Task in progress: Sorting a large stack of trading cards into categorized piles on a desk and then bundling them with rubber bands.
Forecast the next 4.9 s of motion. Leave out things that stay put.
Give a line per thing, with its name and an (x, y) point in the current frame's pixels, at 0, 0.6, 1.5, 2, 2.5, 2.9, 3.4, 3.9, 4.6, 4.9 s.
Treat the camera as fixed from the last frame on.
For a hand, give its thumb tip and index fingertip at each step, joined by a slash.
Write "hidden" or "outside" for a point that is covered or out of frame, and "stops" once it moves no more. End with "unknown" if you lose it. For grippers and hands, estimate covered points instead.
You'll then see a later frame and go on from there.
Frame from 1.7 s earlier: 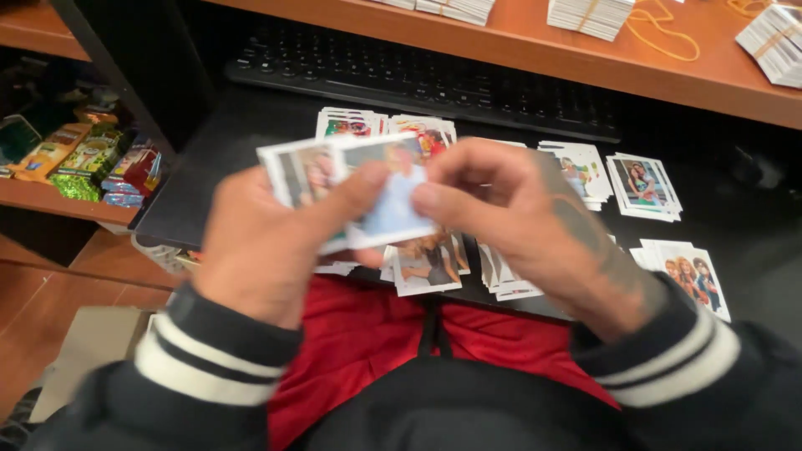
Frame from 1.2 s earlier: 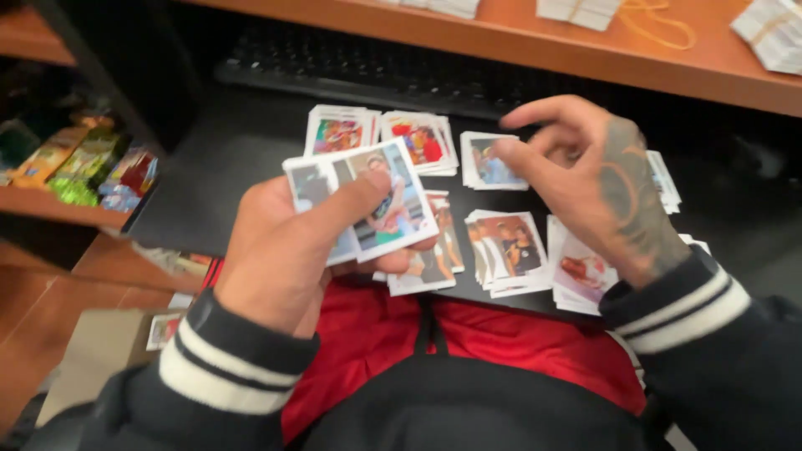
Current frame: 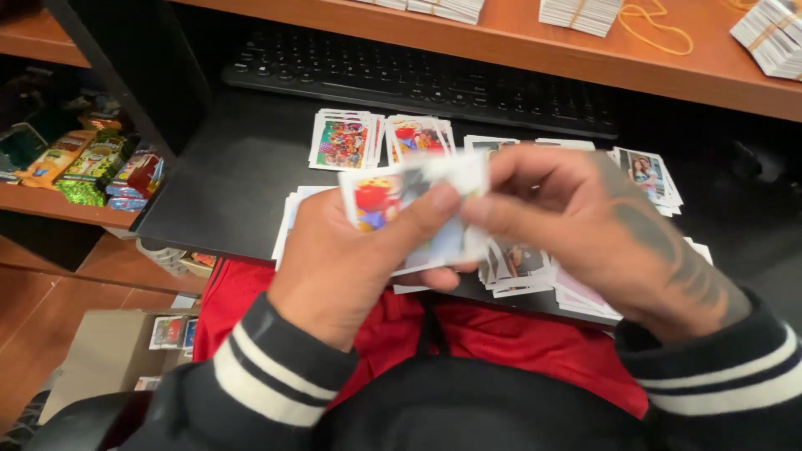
handful of picture cards: (395, 213) (400, 214) (344, 206) (364, 190) (419, 203) (428, 210) (420, 211) (487, 192) hidden hidden
stack of picture cards: (293, 223) (293, 223) (293, 223) (293, 223) (293, 223) (293, 223) (293, 223) (293, 223) (293, 223) (302, 275)
left hand: (450, 193)/(453, 199) (437, 188)/(439, 188) (387, 168)/(404, 175) (390, 162)/(392, 197) (493, 162)/(512, 166) (466, 182)/(466, 202) (457, 201)/(477, 211) (489, 216)/(487, 221) (267, 235)/(334, 282) (286, 239)/(350, 249)
right hand: (476, 203)/(474, 199) (526, 139)/(513, 133) (414, 155)/(423, 161) (683, 247)/(692, 204) (509, 184)/(504, 189) (515, 228)/(521, 201) (445, 129)/(450, 96) (499, 175)/(505, 174) (355, 196)/(357, 178) (331, 246)/(334, 240)

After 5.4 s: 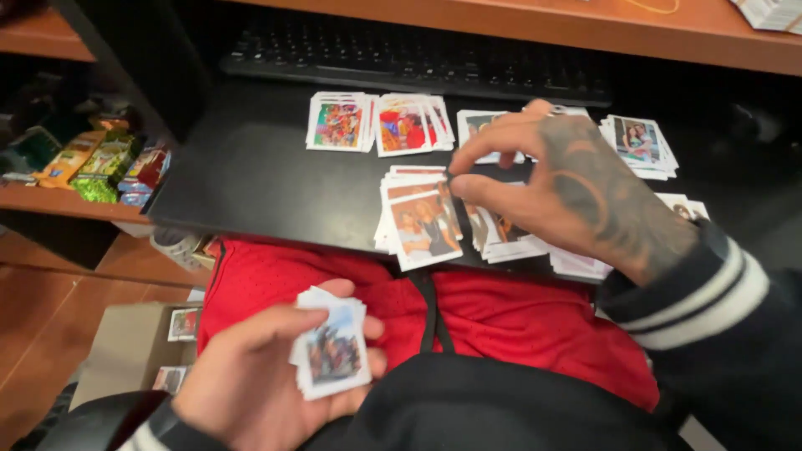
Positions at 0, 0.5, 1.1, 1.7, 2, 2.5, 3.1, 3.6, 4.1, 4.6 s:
stack of picture cards: (331, 343) (361, 394) (397, 379) (428, 388) (427, 385) (374, 400) (394, 397) (446, 340) (314, 384) (282, 362)
card pile with colorful group picture: (341, 121) (341, 121) (341, 121) (341, 121) (341, 121) (341, 121) (341, 121) (341, 121) (337, 139) (324, 212)
card pile with three women picture: (683, 208) (683, 208) (683, 208) (683, 208) (683, 208) (683, 208) (683, 208) (456, 308) (350, 349) (324, 332)
card pile with pink picture: (580, 263) (573, 253) (565, 242) (447, 358) (447, 354) (397, 360) (417, 356) hidden hidden hidden
card pile with dark-clothed couple picture: (504, 236) (494, 240) (407, 346) hidden hidden hidden hidden hidden hidden hidden
card pile with brown-toned couple picture: (420, 218) (361, 400) hidden hidden hidden hidden hidden hidden hidden hidden
left hand: (325, 313)/(354, 287) (392, 321)/(422, 319) (416, 311)/(438, 285) (439, 331)/(485, 342) (450, 328)/(472, 314) (418, 348)/(441, 336) (389, 302)/(438, 279) (435, 275)/(485, 277) (357, 321)/(372, 289) (270, 257)/(346, 278)
right hand: (453, 185)/(456, 182) (445, 253)/(438, 253) (551, 238)/(550, 211) (508, 299)/(494, 288) (473, 327)/(448, 289) (409, 391)/(390, 302) (419, 400)/(424, 339) (494, 292)/(467, 288) (336, 134)/(343, 132) (319, 208)/(333, 205)

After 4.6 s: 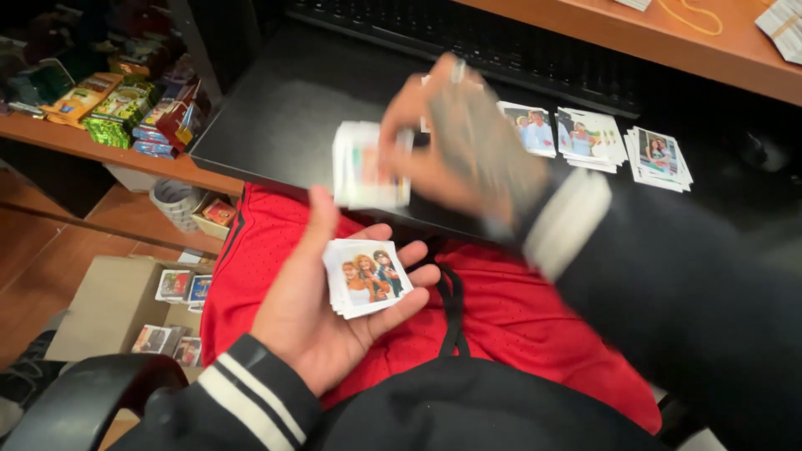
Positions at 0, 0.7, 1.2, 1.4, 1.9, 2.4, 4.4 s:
stack of picture cards: (367, 276) (374, 279) (398, 305) (417, 286) (412, 305) (404, 305) (396, 277)
card pile with colorful group picture: (371, 165) (375, 276) hidden hidden hidden hidden hidden
card pile with red costume picture: hidden (414, 172) (402, 305) (423, 286) hidden hidden hidden
card pile with blue-shirted couple picture: (529, 129) (529, 129) (516, 128) (479, 179) (414, 306) hidden hidden
card pile with outdoor wedding picture: (590, 138) (590, 138) (590, 138) (590, 138) (584, 136) (405, 309) hidden
card pile with woman in teal picture: (658, 159) (658, 159) (658, 159) (658, 159) (658, 159) (658, 159) (371, 285)
left hand: (326, 195)/(390, 229) (358, 206)/(395, 234) (405, 239)/(423, 262) (400, 207)/(446, 251) (419, 232)/(436, 269) (424, 278)/(434, 267) (452, 268)/(454, 245)
right hand: (376, 156)/(389, 156) (433, 159)/(428, 166) (534, 118)/(521, 112) (503, 172)/(486, 172) (602, 133)/(605, 129) (507, 237)/(494, 223) unknown

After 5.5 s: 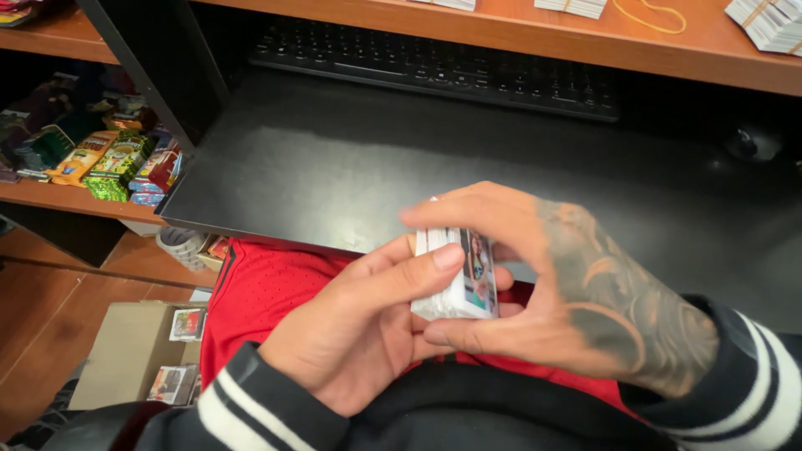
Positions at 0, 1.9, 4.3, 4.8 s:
stack of picture cards: (454, 272) (443, 274) (441, 287) (445, 284)
left hand: (456, 258)/(484, 254) (431, 243)/(470, 226) (437, 253)/(477, 241) (430, 239)/(475, 241)

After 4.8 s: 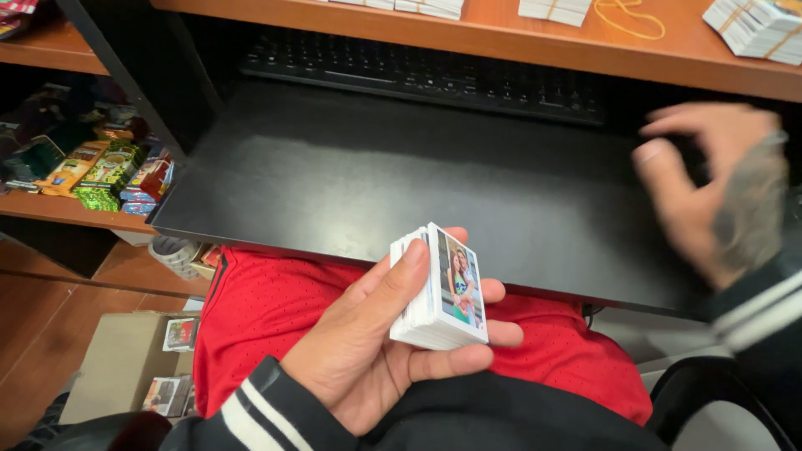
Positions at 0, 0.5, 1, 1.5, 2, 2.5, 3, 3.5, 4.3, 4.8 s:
stack of picture cards: (440, 287) (417, 286) (428, 224) (429, 166) (419, 160) (429, 163) (425, 165) (428, 172) (418, 207) (613, 193)
yellow rubber band: (632, 21) (632, 21) (632, 21) (632, 21) (632, 21) (632, 21) (632, 21) (630, 21) (495, 161) (571, 182)
left hand: (423, 242)/(469, 244) (425, 244)/(438, 238) (450, 239)/(448, 239) (413, 177)/(408, 138) (436, 195)/(403, 113) (410, 198)/(369, 131) (416, 186)/(402, 167) (415, 190)/(400, 178) (405, 213)/(398, 226) (517, 208)/(532, 166)
right hand: (647, 148)/(651, 137) (418, 361)/(464, 311) (409, 295)/(408, 169) (452, 187)/(437, 111) (451, 180)/(434, 122) (449, 189)/(445, 117) (449, 185)/(433, 143) (652, 15)/(672, 26) (500, 217)/(516, 161) (542, 151)/(471, 125)

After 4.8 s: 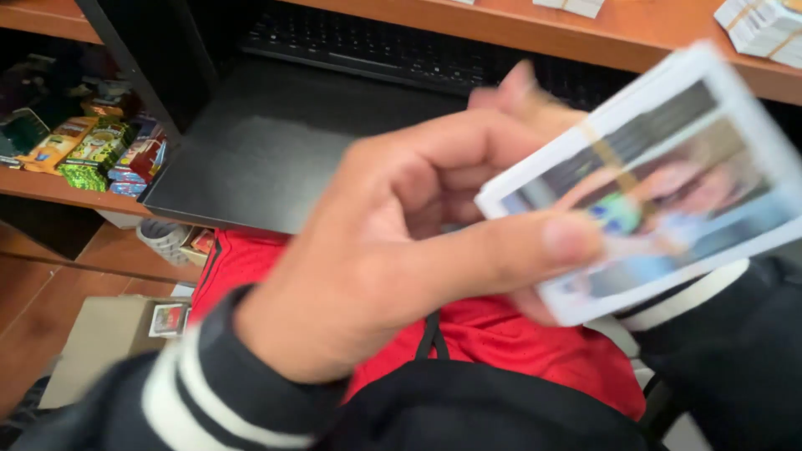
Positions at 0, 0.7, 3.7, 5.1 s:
stack of picture cards: (633, 188) (466, 125) (85, 89) hidden
yellow rubber band: (614, 169) (465, 111) (54, 69) hidden
left hand: (548, 197)/(557, 156) (451, 140)/(475, 145) (60, 93)/(129, 96) unknown
right hand: (557, 145)/(483, 116) (480, 185)/(544, 77) (316, 137)/(303, 71) unknown

